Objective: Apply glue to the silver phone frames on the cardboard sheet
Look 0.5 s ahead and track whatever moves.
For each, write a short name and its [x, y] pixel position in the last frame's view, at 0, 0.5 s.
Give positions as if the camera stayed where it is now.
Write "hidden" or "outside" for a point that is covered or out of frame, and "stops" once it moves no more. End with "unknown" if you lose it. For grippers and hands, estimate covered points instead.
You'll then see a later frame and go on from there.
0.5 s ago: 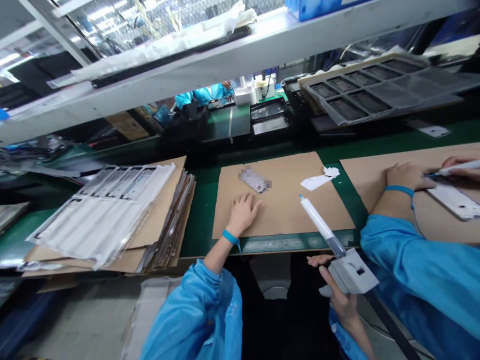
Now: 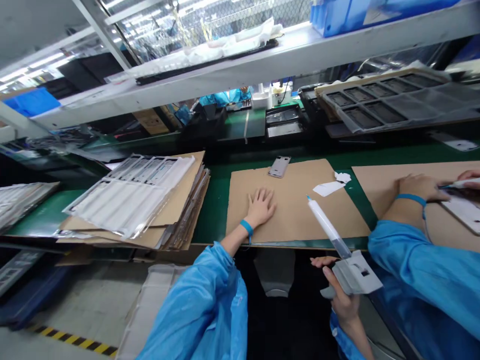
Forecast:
gray glue gun with white tube: [355, 273] [344, 269]
brown cardboard sheet: [293, 200] [284, 190]

